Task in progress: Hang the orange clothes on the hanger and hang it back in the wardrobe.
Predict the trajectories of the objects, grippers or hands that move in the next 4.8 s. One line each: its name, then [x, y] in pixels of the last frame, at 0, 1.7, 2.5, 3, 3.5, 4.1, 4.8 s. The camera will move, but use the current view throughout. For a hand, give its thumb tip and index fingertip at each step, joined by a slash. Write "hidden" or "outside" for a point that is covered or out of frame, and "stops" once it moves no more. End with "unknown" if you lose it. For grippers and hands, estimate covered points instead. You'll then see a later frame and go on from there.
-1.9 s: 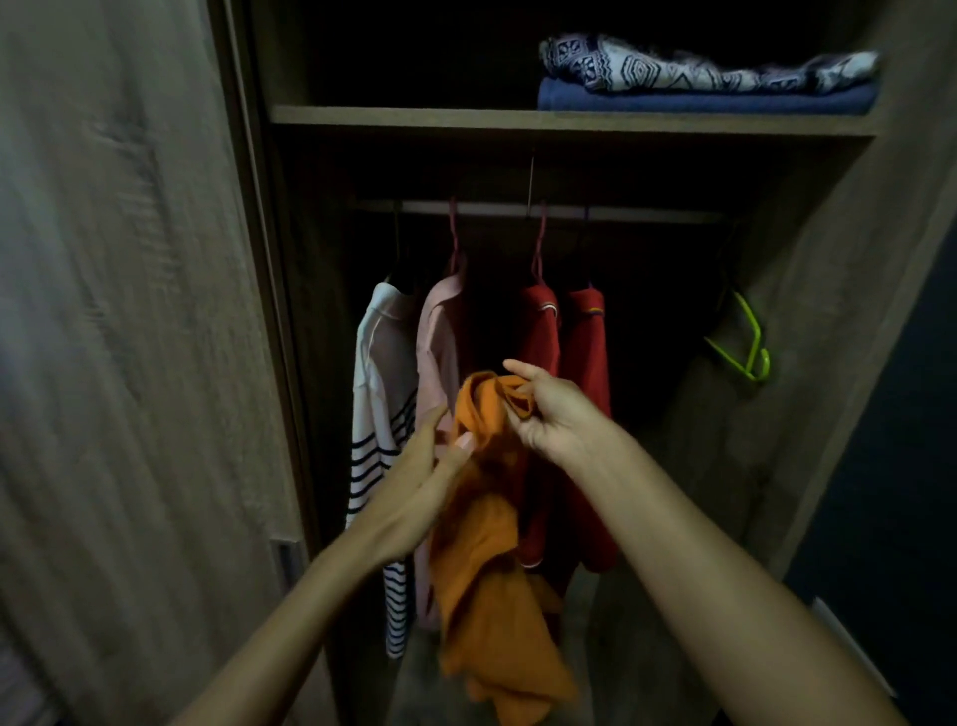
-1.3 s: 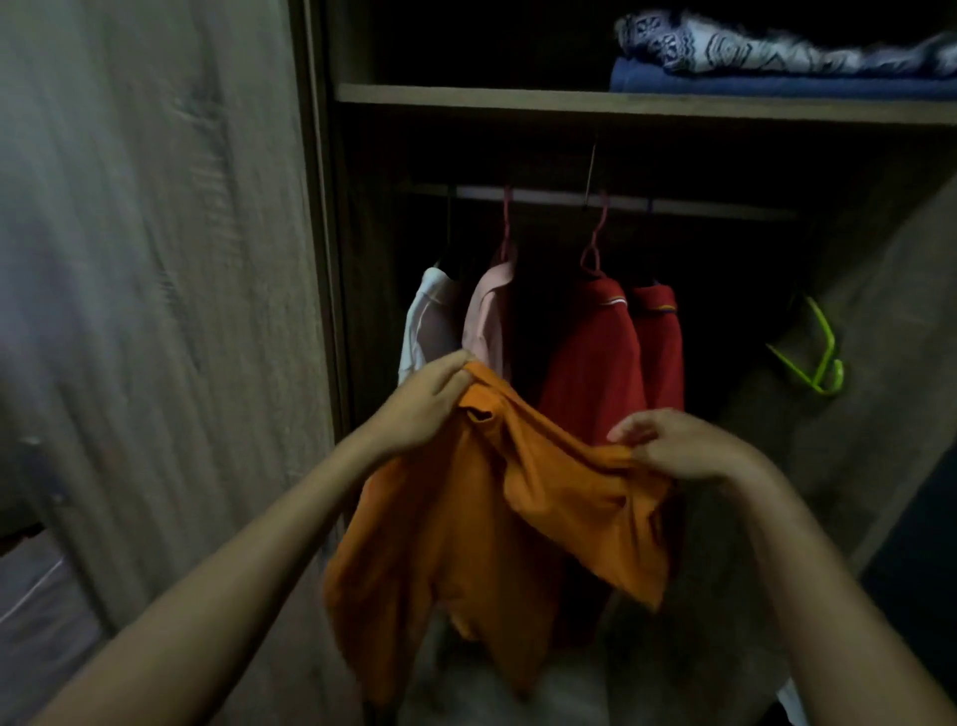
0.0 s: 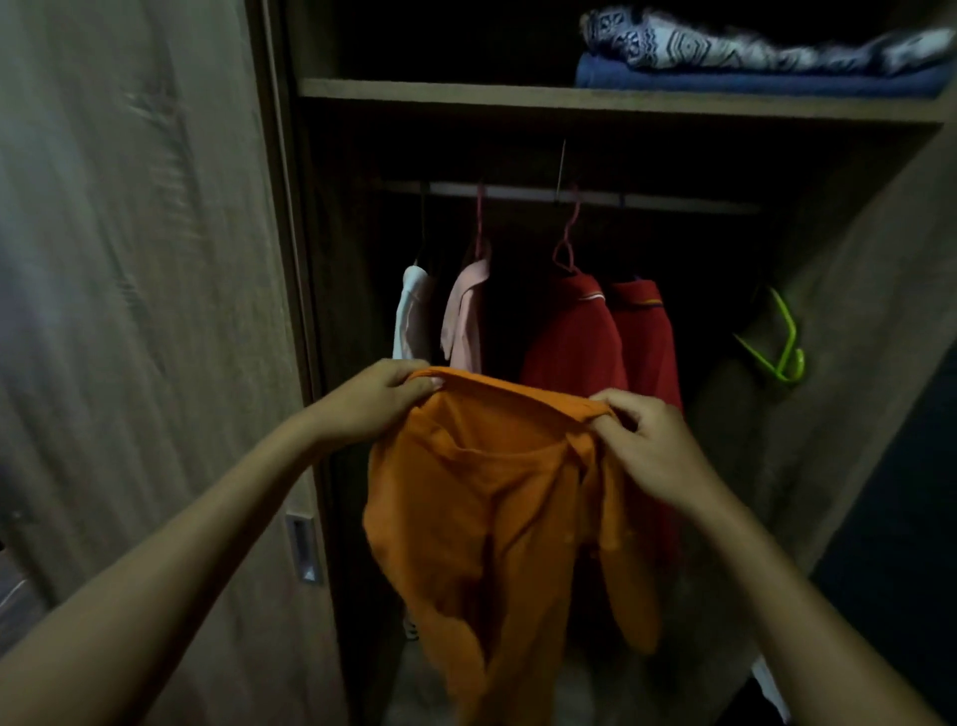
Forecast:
orange shirt: [501, 531] [493, 479] [469, 657] [446, 706] outside [417, 694] [481, 653]
lime green plastic hanger: [778, 341] [750, 337] [689, 646] [571, 620] [525, 590] [499, 521] [585, 535]
left hand: [444, 375]/[437, 404] [536, 355]/[533, 373] [504, 506]/[483, 534] [497, 556]/[469, 590] [465, 570]/[457, 592] [458, 520]/[450, 549] [493, 495]/[496, 499]
right hand: [584, 410]/[570, 426] [752, 306]/[753, 284] [689, 568]/[673, 578] [599, 576]/[577, 561] [553, 556]/[566, 558] [542, 496]/[550, 486] [523, 517]/[521, 508]

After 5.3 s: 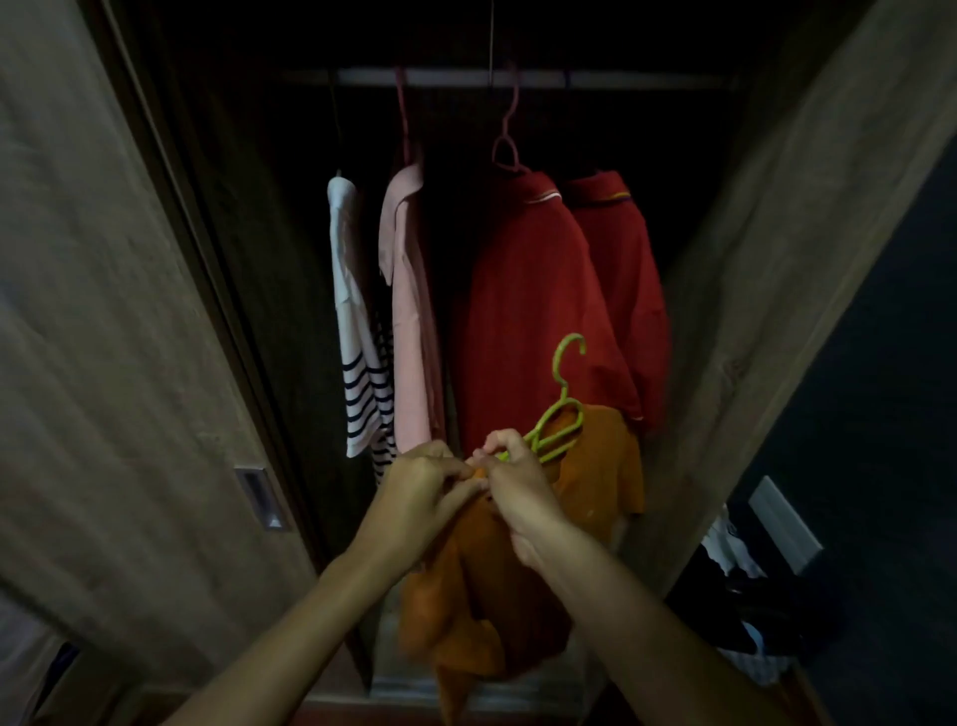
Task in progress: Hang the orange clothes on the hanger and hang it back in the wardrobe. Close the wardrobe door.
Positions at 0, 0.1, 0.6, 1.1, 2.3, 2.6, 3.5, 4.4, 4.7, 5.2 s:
orange shirt: [501, 576] [504, 575] [578, 586] [696, 473] [683, 396] [639, 335] [607, 375] [610, 366] stops
lime green plastic hanger: [553, 427] [565, 421] [639, 390] [778, 364] [716, 196] [656, 93] [627, 172] [624, 169] hidden hidden
wooden sliding wardrobe door: [120, 389] [120, 389] [120, 389] [120, 389] [120, 389] [120, 389] [120, 389] [120, 389] [120, 389] [25, 345]
left hand: [485, 483]/[484, 479] [505, 493]/[498, 482] [540, 487]/[538, 490] [677, 232]/[692, 175] [592, 272]/[577, 233] [566, 284]/[542, 260] [551, 274]/[554, 205] [474, 269]/[462, 187] [214, 307]/[178, 236] [203, 435]/[184, 367]
right hand: [485, 454]/[480, 451] [494, 451]/[494, 447] [613, 471]/[586, 433] [766, 485]/[756, 420] [708, 271]/[699, 222] [641, 151]/[650, 114] [602, 289]/[640, 194] [532, 313]/[578, 257] [319, 454]/[341, 392] [218, 533]/[254, 481]

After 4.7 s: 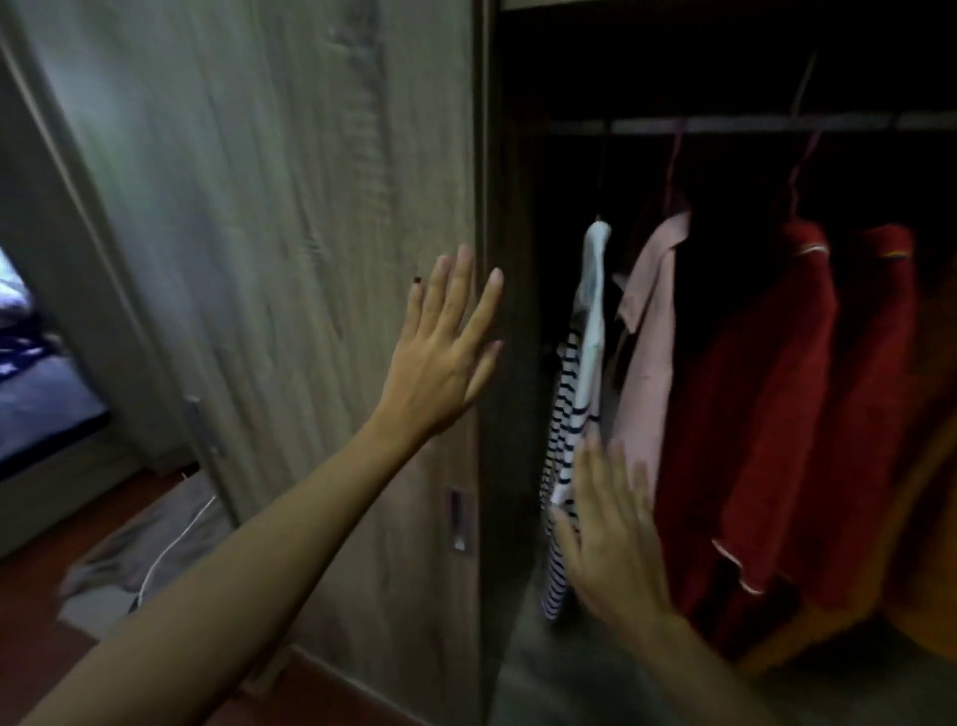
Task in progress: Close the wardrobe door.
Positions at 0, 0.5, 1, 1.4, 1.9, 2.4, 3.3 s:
wooden sliding wardrobe door: [307, 314] [347, 349] [376, 360] [456, 370] [625, 385] [767, 423] [811, 454]
left hand: [496, 336]/[491, 269] [433, 448]/[437, 383] [471, 459]/[474, 392] [571, 488]/[583, 418] [767, 527]/[817, 476] [951, 583]/outside outside
right hand: [558, 500]/[589, 440] [418, 542]/[456, 501] [450, 543]/[490, 507] [521, 565]/[580, 542] [687, 616]/[772, 607] [830, 652]/[956, 672] [887, 677]/outside

